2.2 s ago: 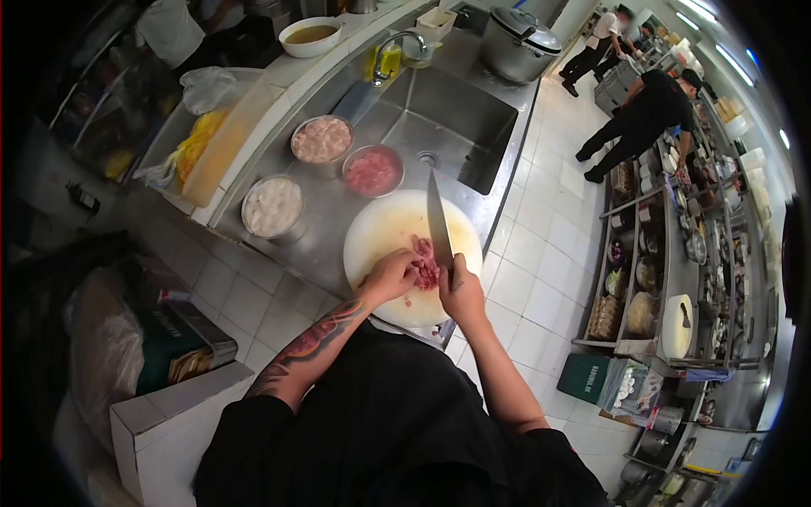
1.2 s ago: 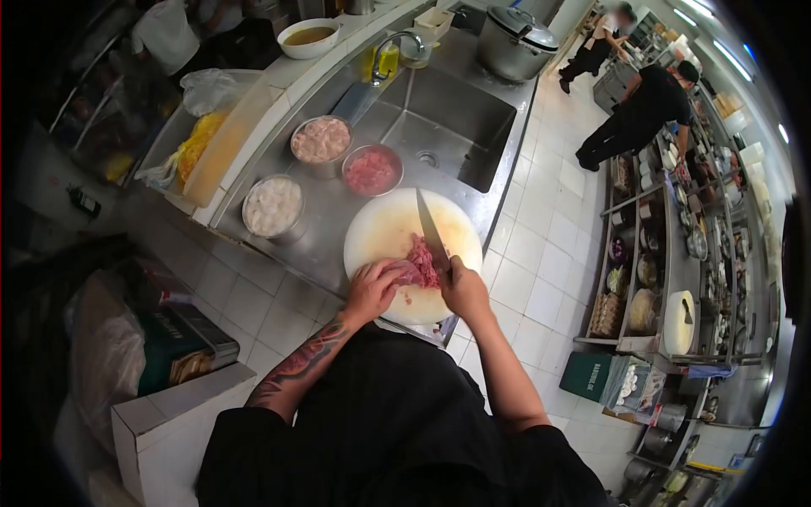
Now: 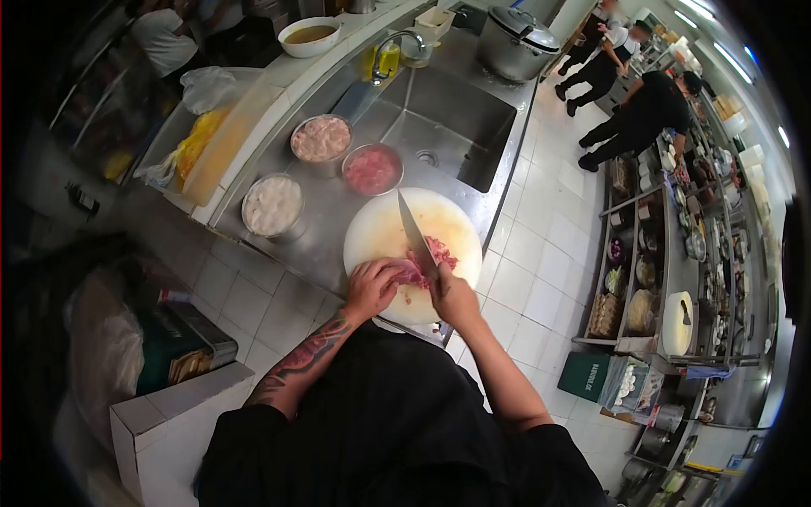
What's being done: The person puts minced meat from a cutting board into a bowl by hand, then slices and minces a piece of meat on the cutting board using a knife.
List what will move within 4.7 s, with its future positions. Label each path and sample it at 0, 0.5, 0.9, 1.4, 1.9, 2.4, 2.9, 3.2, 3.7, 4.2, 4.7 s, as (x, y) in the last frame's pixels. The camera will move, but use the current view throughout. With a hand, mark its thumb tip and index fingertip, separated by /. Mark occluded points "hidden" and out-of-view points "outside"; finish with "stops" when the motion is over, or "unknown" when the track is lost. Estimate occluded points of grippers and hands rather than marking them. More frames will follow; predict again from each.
large chef's knife: (418, 241) (440, 239) (436, 244) (445, 244) (454, 235) (447, 243) (445, 242) (429, 247) (427, 247) (447, 248) (424, 242)
right hand: (431, 280)/(438, 271) (448, 269)/(455, 265) (448, 271)/(455, 265) (450, 269)/(459, 266) (456, 266)/(465, 262) (453, 271)/(462, 261) (452, 272)/(461, 266) (442, 277)/(450, 270) (437, 282)/(446, 275) (449, 277)/(458, 269) (437, 275)/(445, 261)

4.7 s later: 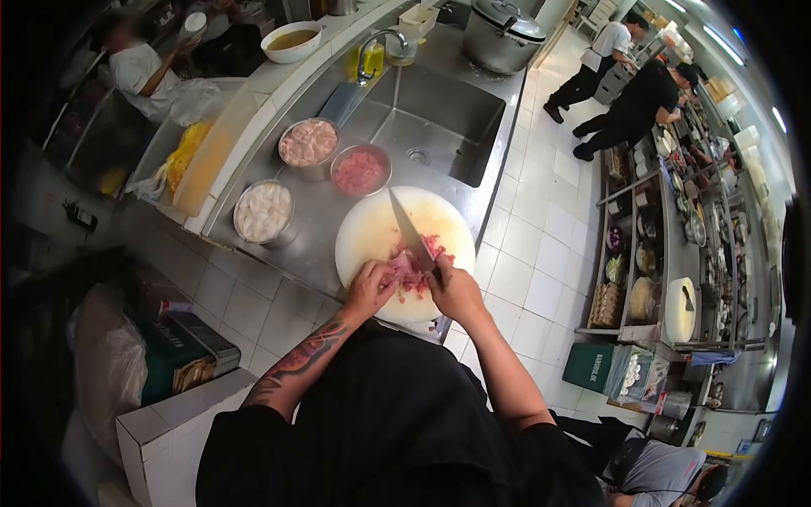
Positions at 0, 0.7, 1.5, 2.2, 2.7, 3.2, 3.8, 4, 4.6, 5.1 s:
large chef's knife: (413, 240) (403, 250) (411, 235) (419, 228) (412, 249) (417, 237) (416, 248) (432, 223) (449, 224) (423, 252)
right hand: (428, 273)/(435, 258) (418, 281)/(427, 274) (418, 277)/(428, 270) (427, 270)/(436, 263) (423, 282)/(432, 274) (429, 268)/(438, 257) (429, 280)/(438, 272) (437, 271)/(447, 262) (451, 278)/(460, 270) (433, 287)/(443, 281)

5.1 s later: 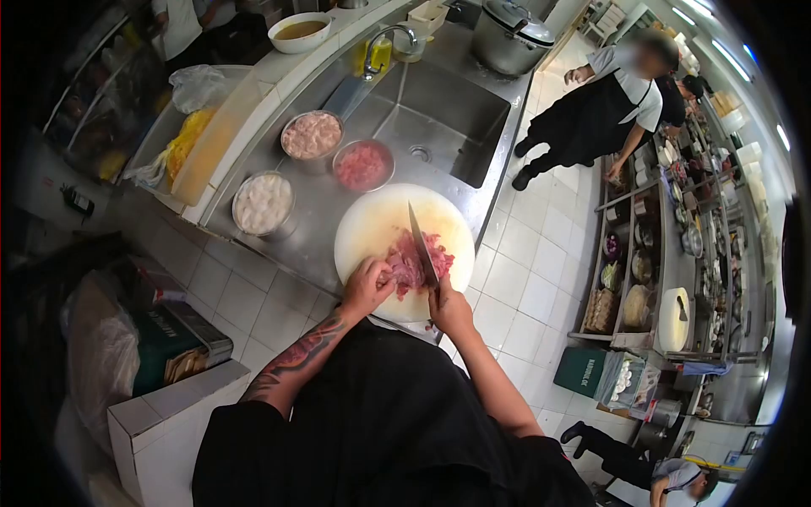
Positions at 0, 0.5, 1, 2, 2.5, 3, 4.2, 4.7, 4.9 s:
large chef's knife: (423, 251) (436, 234) (431, 250) (433, 248) (438, 238) (419, 246) (410, 254) (417, 239) (409, 249)

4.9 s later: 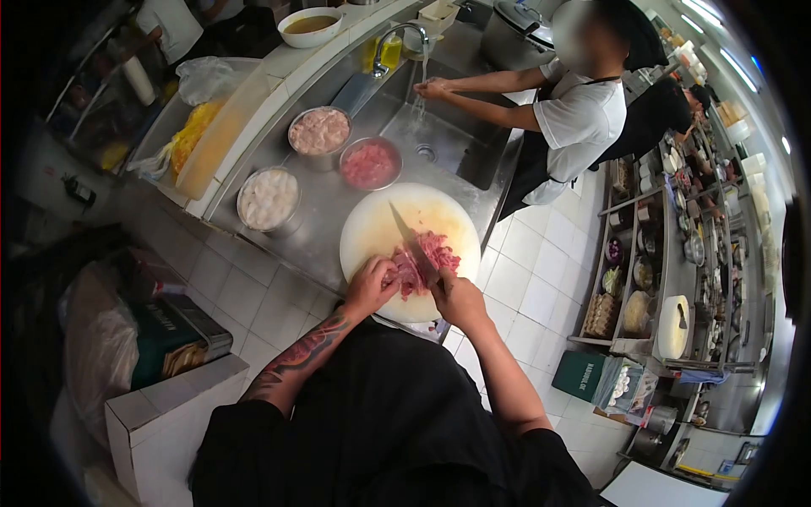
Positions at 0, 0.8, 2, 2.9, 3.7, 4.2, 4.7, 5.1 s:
large chef's knife: (416, 250) (437, 248) (433, 246) (431, 245) (432, 231) (415, 246) (425, 232) (419, 235)
left hand: (396, 279)/(392, 266) (387, 261)/(375, 252) (404, 271)/(401, 267) (404, 271)/(402, 267) (403, 272)/(405, 265) (402, 276)/(402, 270) (400, 289)/(396, 281) (400, 286)/(397, 281)

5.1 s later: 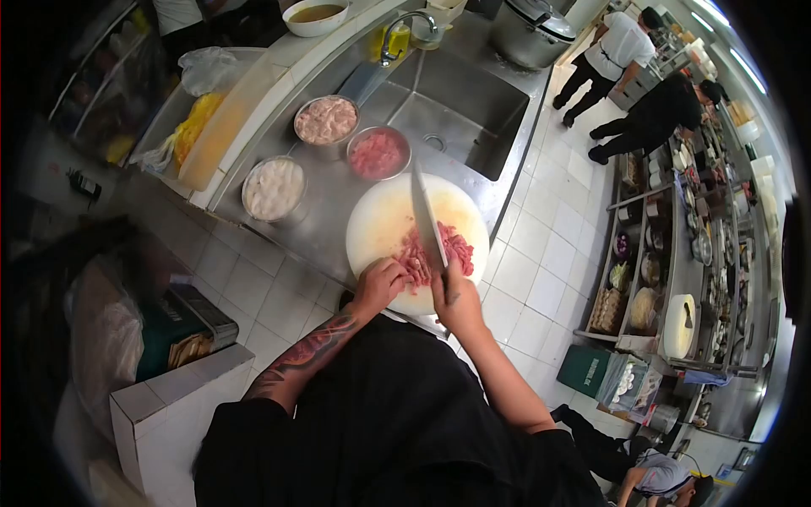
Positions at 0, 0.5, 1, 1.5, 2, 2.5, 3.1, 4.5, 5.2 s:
large chef's knife: (427, 227) (408, 251) (401, 253) (448, 224) (427, 243) (467, 237) (488, 270) (470, 261) (478, 229)
raw red meat: (426, 256) (430, 254) (437, 252) (429, 255) (434, 254) (430, 256) (428, 262) (417, 240) (421, 241)
left hand: (407, 278)/(404, 272) (393, 302)/(392, 298) (397, 306)/(396, 302) (422, 267)/(421, 264) (405, 285)/(404, 280) (411, 290)/(413, 282) (438, 254)/(437, 242) (442, 253)/(444, 228) (408, 228)/(398, 219)
right hand: (435, 274)/(444, 271) (424, 283)/(433, 279) (422, 282)/(427, 274) (448, 266)/(459, 258) (439, 277)/(445, 274) (469, 275)/(472, 281) (484, 297)/(481, 303) (466, 293)/(472, 295) (475, 271)/(482, 264)

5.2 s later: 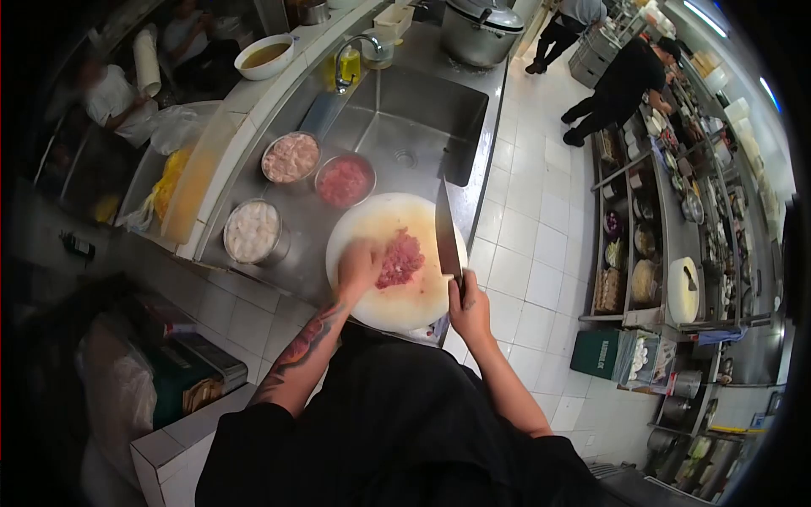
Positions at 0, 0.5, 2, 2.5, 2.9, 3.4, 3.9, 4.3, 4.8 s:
large chef's knife: (447, 238) (449, 261) (405, 234) (400, 242) (408, 239) (412, 220) (410, 230) (403, 239) (412, 219)
left hand: (383, 249)/(372, 242) (420, 259)/(417, 243) (395, 289)/(389, 271) stops
right hand: (451, 280)/(457, 271) (452, 296)/(459, 288) (420, 263)/(429, 255) (414, 272)/(421, 260) (423, 268)/(432, 261) (419, 262)/(429, 260) (420, 267)/(430, 260) (416, 268)/(427, 266) (423, 252)/(432, 244)

